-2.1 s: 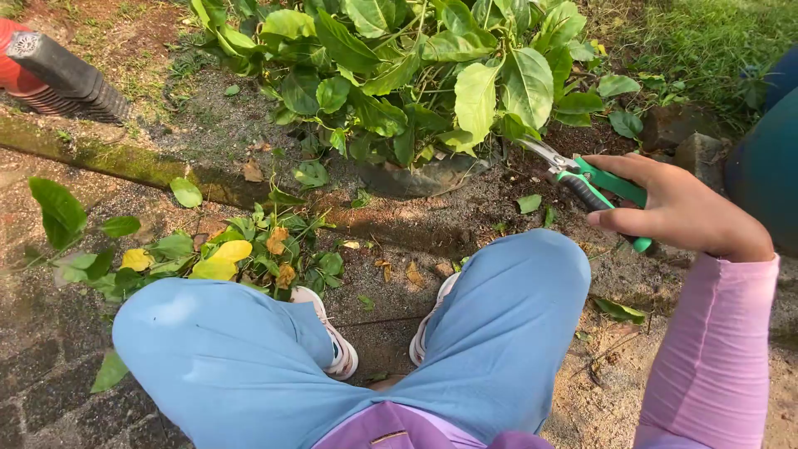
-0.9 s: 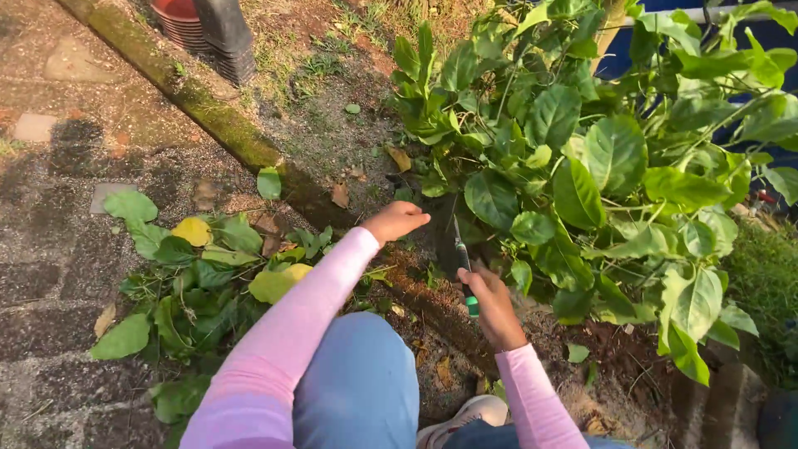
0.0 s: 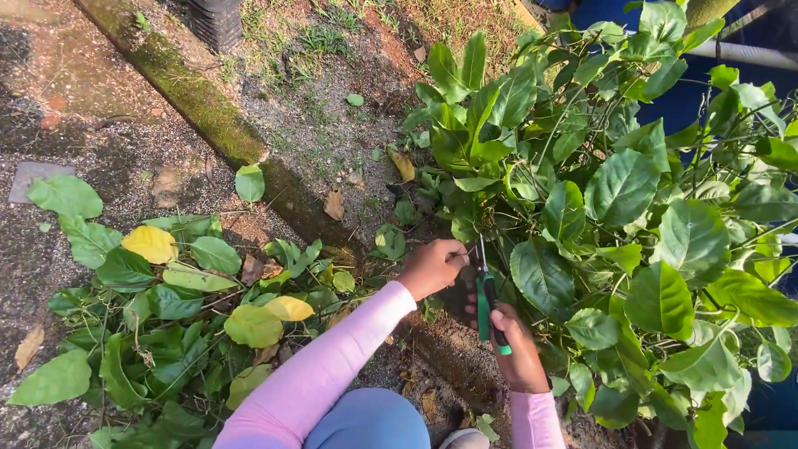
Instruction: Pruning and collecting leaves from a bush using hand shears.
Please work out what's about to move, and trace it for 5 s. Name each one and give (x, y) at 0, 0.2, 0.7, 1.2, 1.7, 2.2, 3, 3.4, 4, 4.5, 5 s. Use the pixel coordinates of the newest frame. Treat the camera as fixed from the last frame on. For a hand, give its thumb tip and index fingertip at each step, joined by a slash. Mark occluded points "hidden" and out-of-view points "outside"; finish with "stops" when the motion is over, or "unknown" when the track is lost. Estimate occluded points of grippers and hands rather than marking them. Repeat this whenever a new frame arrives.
green-handled pruning shears: (486, 297) (482, 289) (470, 303) (461, 300) (463, 238) (467, 231) (457, 205) (454, 192) (460, 214) (453, 204) (461, 194)
bunch of green leaves: (471, 168) (471, 168) (471, 168) (499, 137) (469, 122) (455, 125) (425, 111) (420, 70) (339, 186) (287, 191) hidden
left hand: (467, 259)/(464, 263) (463, 258)/(461, 260) (435, 199)/(419, 175) (484, 168)/(476, 153) (445, 166)/(446, 163) (438, 182)/(445, 177) (405, 171)/(412, 164) (396, 134)/(405, 124) (325, 214)/(321, 201) (473, 112)/(446, 102) (454, 133)/(455, 129)
right hand: (498, 314)/(482, 298) (492, 306)/(481, 290) (472, 325)/(466, 299) (489, 326)/(448, 295) (485, 252)/(451, 234) (483, 238)/(455, 223) (484, 209)/(446, 203) (494, 193)/(435, 183) (495, 223)/(440, 210) (485, 214)/(432, 199) (488, 203)/(443, 183)

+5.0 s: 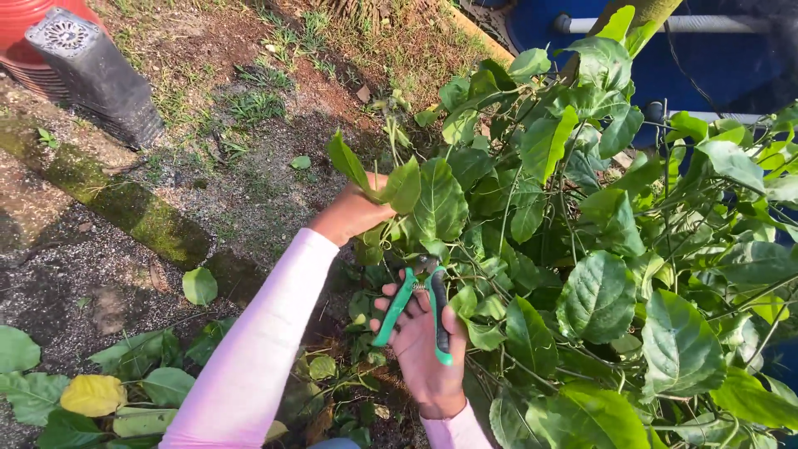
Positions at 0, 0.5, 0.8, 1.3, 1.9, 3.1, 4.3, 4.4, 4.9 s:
green-handled pruning shears: (420, 293) (403, 329) (388, 340) (377, 356) (378, 349) (398, 361) (418, 365) (417, 345) (433, 300)
vine cutting with lobed leaf and tangled stems: (380, 197) (362, 203) (354, 205) (334, 210) (312, 232) (253, 341) hidden hidden hidden
left hand: (406, 205)/(407, 198) (383, 192)/(383, 188) (381, 183)/(378, 185) (374, 188)/(370, 195) (367, 197)/(364, 209) (339, 218)/(343, 229) (325, 240)/(337, 253) (330, 246)/(341, 261) (331, 263)/(337, 277)
right hand: (450, 307)/(401, 276) (432, 345)/(383, 315) (421, 343)/(361, 325) (392, 360)/(361, 333) (402, 347)/(358, 338) (419, 361)/(380, 334) (454, 388)/(396, 336) (452, 363)/(395, 324) (471, 311)/(405, 288)

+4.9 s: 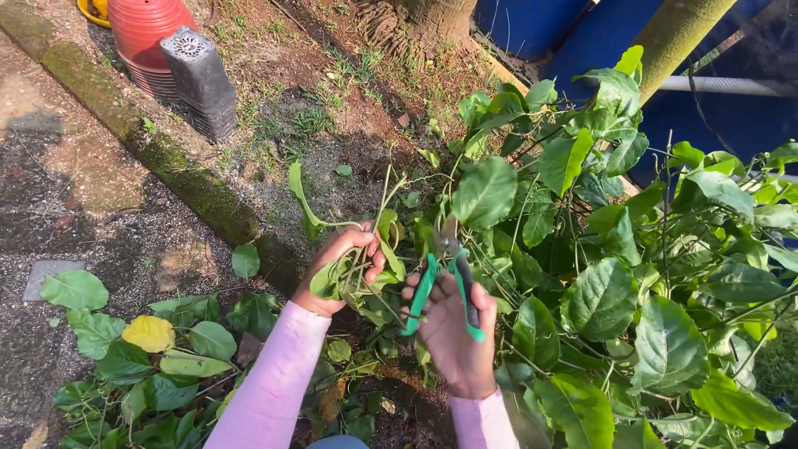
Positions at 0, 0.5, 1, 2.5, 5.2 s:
green-handled pruning shears: (445, 272) (444, 221) (405, 326) outside (434, 443)
vine cutting with lobed leaf and tangled stems: (349, 253) (337, 256) (136, 349) hidden hidden
handful of leafy stems and dry leaves: hidden hidden hidden (257, 331) (191, 391)
left hand: (366, 235)/(368, 248) (352, 245)/(353, 263) (181, 356)/(188, 368) (260, 394)/(257, 386) (142, 420)/(137, 424)
right hand: (476, 281)/(423, 263) (475, 220)/(426, 216) (441, 340)/(390, 316) outside/(466, 448) outside/(438, 445)

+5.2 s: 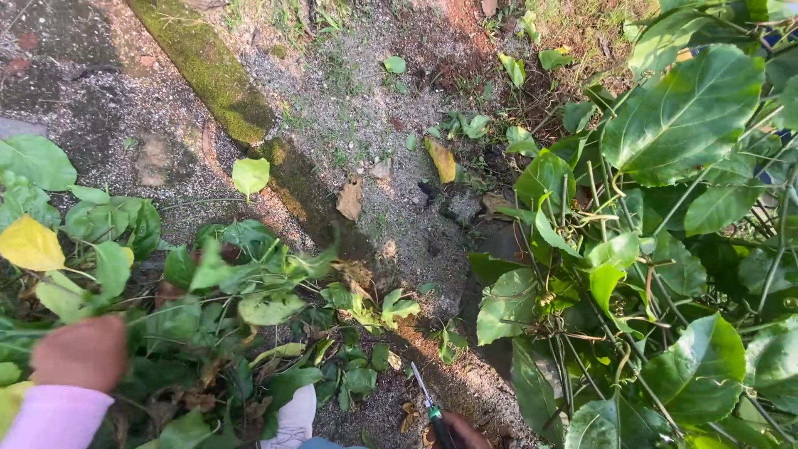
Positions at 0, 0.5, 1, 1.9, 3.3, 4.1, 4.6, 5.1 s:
green-handled pruning shears: (433, 412) (432, 416) (432, 420) outside (486, 363) (473, 347) outside outside
handful of leafy stems and dry leaves: (175, 312) (137, 281) (137, 281) (137, 281) (137, 281) (137, 281) hidden hidden
narrow yellow leaf: (440, 158) (440, 158) (446, 178) (353, 279) hidden hidden hidden hidden
left hand: (113, 343)/(107, 344) (385, 165)/(413, 134) (436, 195)/(442, 173) (325, 315)/(347, 307) (485, 204)/(477, 199) (446, 219)/(443, 214) unknown

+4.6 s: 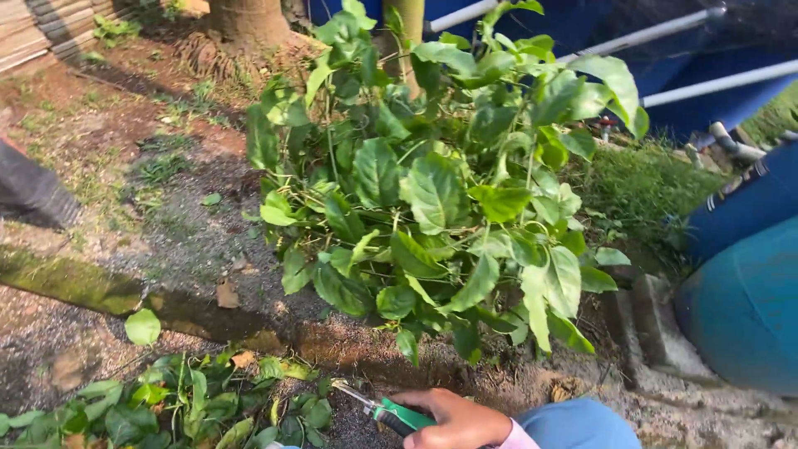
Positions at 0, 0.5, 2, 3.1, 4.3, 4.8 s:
green-handled pruning shears: (389, 413) outside (647, 408) (679, 423) (550, 318) (489, 320)
right hand: (412, 442)/(388, 408) outside/(536, 433) (681, 437)/(621, 385) outside/(646, 405) (530, 319)/(552, 330) (468, 307)/(498, 326)

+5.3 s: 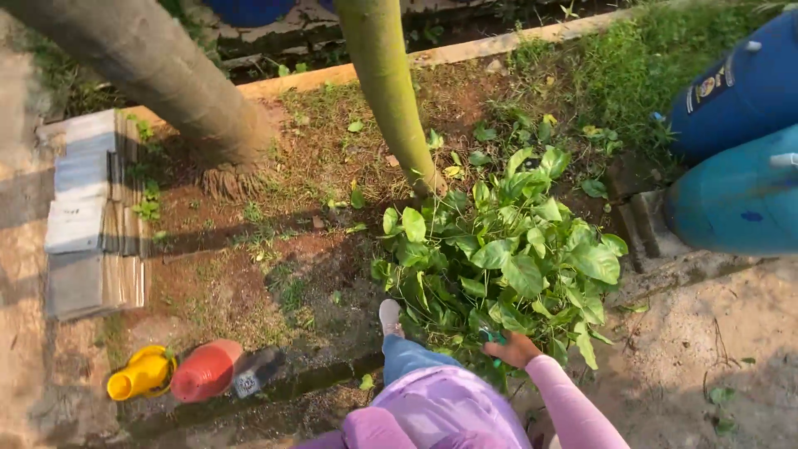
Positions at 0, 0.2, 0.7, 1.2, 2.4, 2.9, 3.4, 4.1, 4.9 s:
green-handled pruning shears: (491, 338) (484, 324) (445, 309) (368, 253) (413, 221) (419, 218) (400, 245) outside (444, 277)
thin sprig with small green leaf: hidden hidden hidden hidden (415, 181) (413, 182) (390, 186) outside hidden
right hand: (485, 348)/(503, 336) (482, 333)/(493, 332) (456, 315)/(435, 308) (380, 265)/(365, 247) (420, 225)/(412, 221) (427, 221)/(415, 216) (410, 258)/(395, 241) outside/(354, 446) (436, 270)/(449, 279)

